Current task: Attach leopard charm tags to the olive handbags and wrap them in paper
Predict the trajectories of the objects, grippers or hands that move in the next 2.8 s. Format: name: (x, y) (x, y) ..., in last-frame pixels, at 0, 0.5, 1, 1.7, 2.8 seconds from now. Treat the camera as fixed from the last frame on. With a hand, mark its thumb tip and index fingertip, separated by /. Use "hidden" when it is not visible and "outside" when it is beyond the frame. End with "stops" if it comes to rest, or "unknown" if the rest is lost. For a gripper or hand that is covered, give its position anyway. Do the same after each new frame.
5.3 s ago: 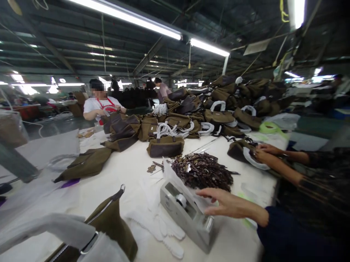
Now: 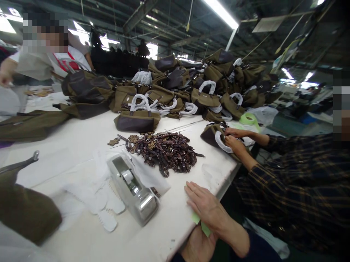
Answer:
bunch of light green paper strips: (201, 222) (199, 212) (205, 221) (207, 222) (203, 232)
white serrated paper strip: hidden (217, 203) (215, 208) (221, 213) outside
right hand: (191, 201)/(185, 188) (206, 224)/(197, 215) (222, 220)/(217, 213) (227, 209)/(227, 212) (219, 231)/(208, 225)

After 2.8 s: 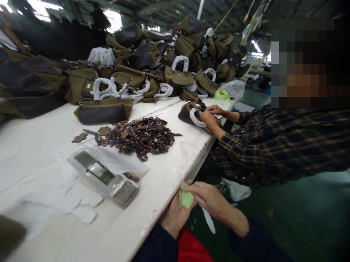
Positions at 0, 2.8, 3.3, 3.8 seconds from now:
bunch of light green paper strips: (186, 198) (221, 102) (216, 101) (216, 101)
right hand: (193, 193)/(185, 192) (242, 87)/(238, 75) unknown

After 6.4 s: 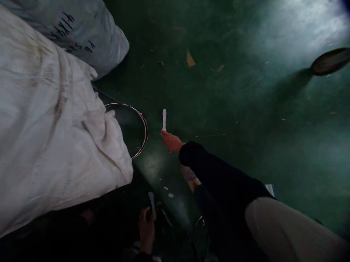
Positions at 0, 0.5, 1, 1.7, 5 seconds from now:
white serrated paper strip: (164, 121) (167, 194) (170, 217) hidden hidden
white serrated paper strip: (153, 205) (152, 200) (151, 196) hidden hidden
right hand: (163, 142)/(159, 140) (177, 190)/(173, 188) (176, 211)/(171, 207) outside (191, 152)/(192, 152)

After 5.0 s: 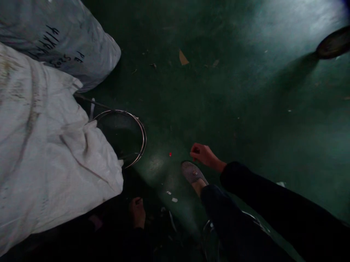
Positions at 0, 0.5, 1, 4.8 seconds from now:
right hand: (192, 153)/(193, 153) (191, 178)/(193, 177) (190, 179)/(191, 179) unknown

